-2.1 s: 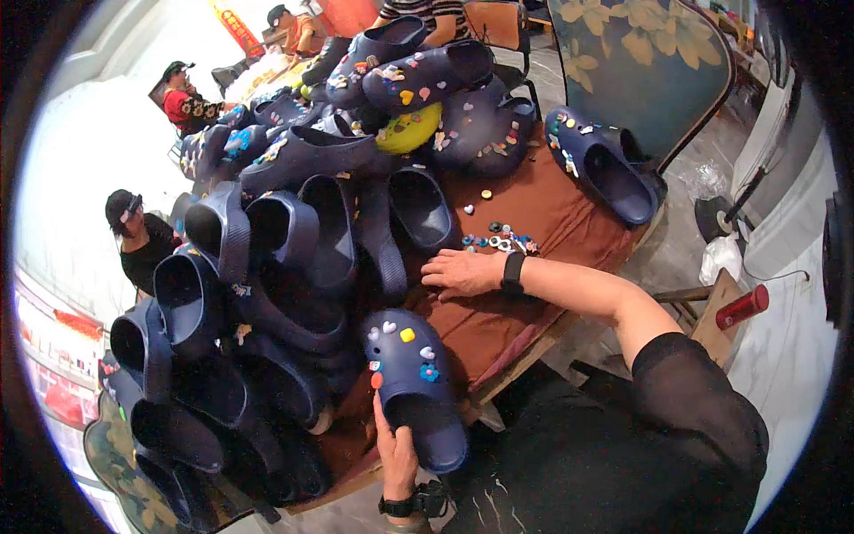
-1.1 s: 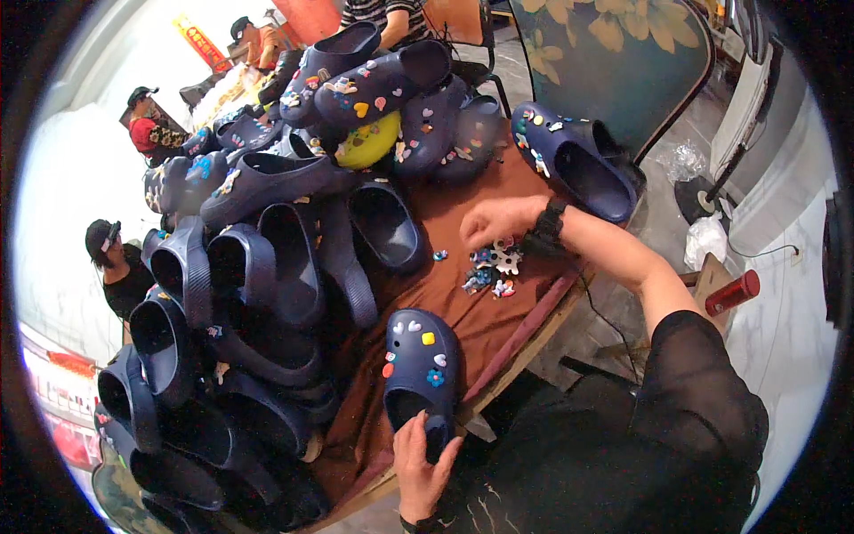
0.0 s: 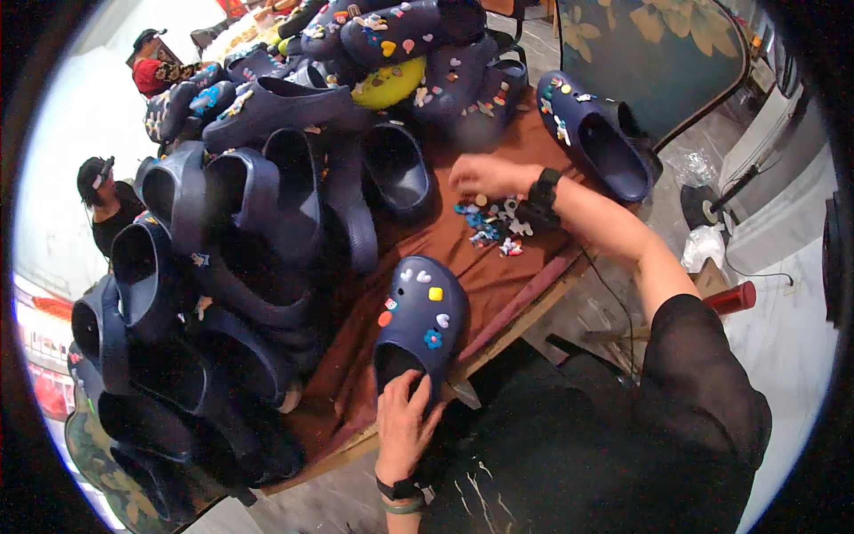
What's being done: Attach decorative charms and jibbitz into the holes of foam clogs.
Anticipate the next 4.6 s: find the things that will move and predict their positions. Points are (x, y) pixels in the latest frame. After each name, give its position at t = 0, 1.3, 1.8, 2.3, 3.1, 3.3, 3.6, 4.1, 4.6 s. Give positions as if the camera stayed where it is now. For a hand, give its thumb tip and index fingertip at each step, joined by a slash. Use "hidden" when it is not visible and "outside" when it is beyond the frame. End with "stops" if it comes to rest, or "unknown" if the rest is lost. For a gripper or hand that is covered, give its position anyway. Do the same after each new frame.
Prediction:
round cream charm: (480, 199) hidden (502, 186) stops
white cartoon figure charm: (516, 219) (516, 219) (516, 219) (516, 219) (516, 219) (516, 219) (516, 219) (516, 219) (551, 214)
right hand: (461, 193)/(455, 190) (485, 220)/(475, 214) (504, 176)/(503, 182) (503, 217)/(500, 212) (533, 221)/(533, 219) (531, 233)/(527, 230) (522, 248)/(504, 233) (532, 241)/(517, 221) (551, 234)/(550, 229)

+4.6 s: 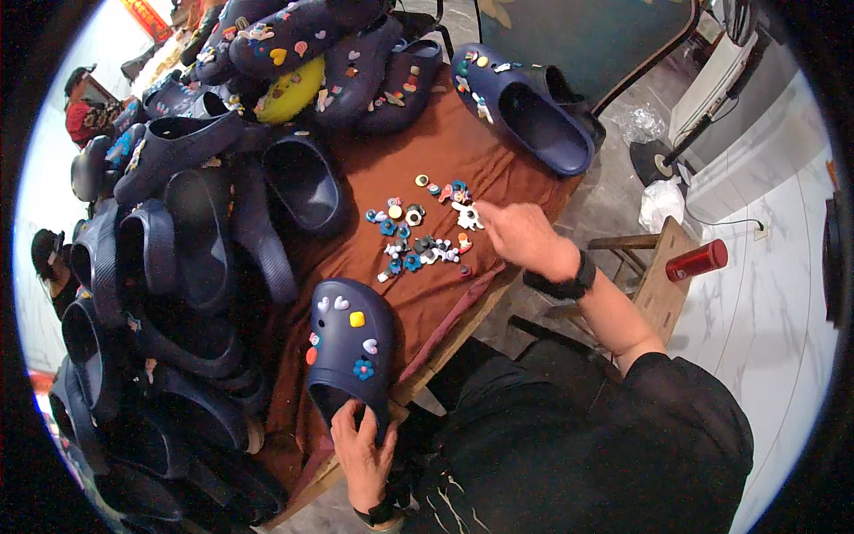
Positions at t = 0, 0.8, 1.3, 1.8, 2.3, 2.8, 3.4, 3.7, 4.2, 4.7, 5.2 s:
navy foam clog with charms: (350, 358) (350, 358) (346, 356) (324, 349) (348, 339) (371, 344) (374, 342) (372, 342) (370, 333) (357, 350) (353, 350)
left hand: (391, 431)/(371, 408) (391, 434)/(371, 409) (388, 430)/(369, 407) (352, 429)/(337, 404) (393, 415)/(373, 391) (414, 413)/(395, 385) (416, 416)/(399, 389) (417, 417)/(400, 389) (415, 418)/(395, 388) (394, 427)/(376, 403) (383, 414)/(361, 391)
right hand: (485, 224)/(483, 219) (543, 220)/(534, 229) (506, 261)/(502, 252) (535, 272)/(527, 269) (472, 235)/(462, 224) (405, 284)/(396, 280) (366, 318)/(362, 317) (365, 321)/(363, 321) (443, 243)/(434, 247) (520, 265)/(521, 264) (402, 293)/(392, 287)

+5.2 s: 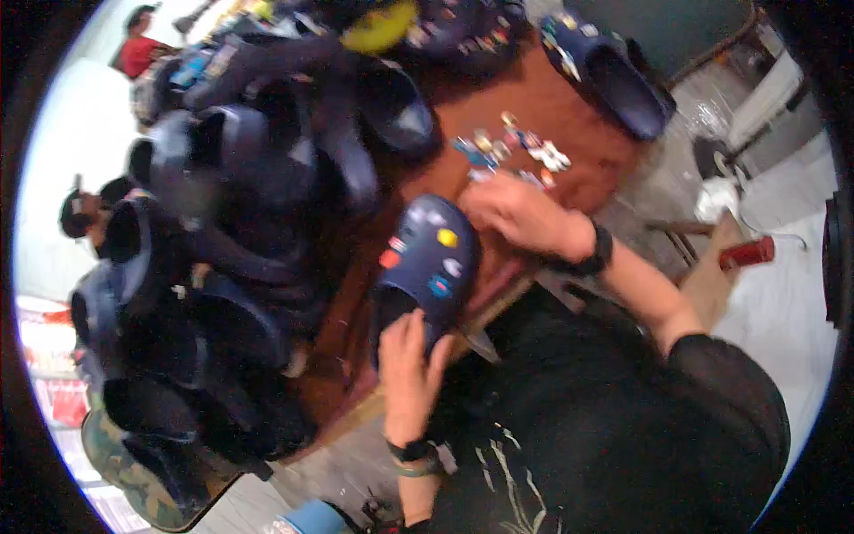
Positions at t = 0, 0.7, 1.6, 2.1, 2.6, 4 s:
red round charm: (388, 259) (396, 255) (404, 249) hidden hidden hidden
left hand: (442, 345)/(424, 318) (443, 277)/(445, 284) (427, 261)/(440, 262) (425, 263)/(425, 260) (430, 259)/(431, 256) (430, 258)/(436, 244)
right hand: (482, 221)/(473, 214) (452, 292)/(440, 268) (457, 229)/(447, 221) (405, 257)/(400, 245) (408, 257)/(410, 248) (426, 192)/(422, 191)

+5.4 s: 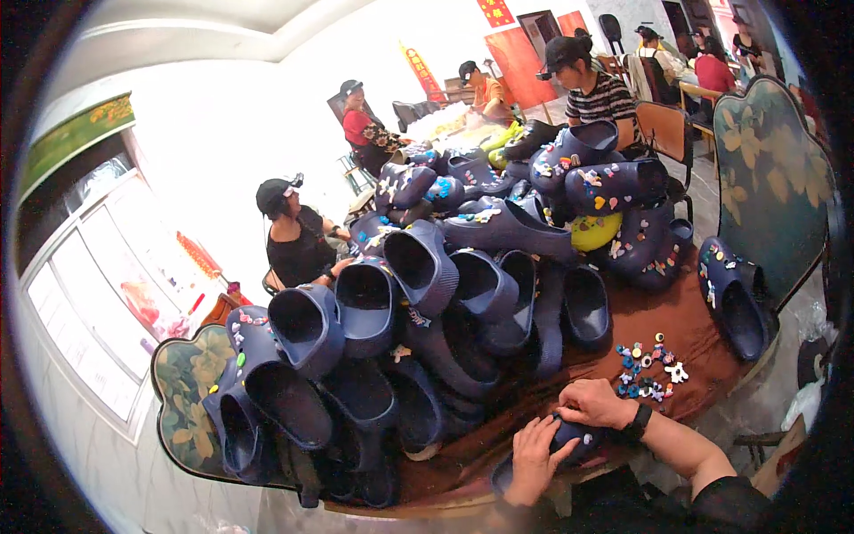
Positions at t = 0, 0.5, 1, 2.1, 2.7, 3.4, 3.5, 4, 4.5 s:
right hand: (559, 415)/(564, 405) (626, 352)/(628, 349) (584, 399)/(578, 383) (574, 392)/(576, 385) (570, 400)/(573, 386) (579, 403)/(575, 392) (580, 404)/(576, 390) (580, 390)/(580, 385) (600, 359)/(590, 365)

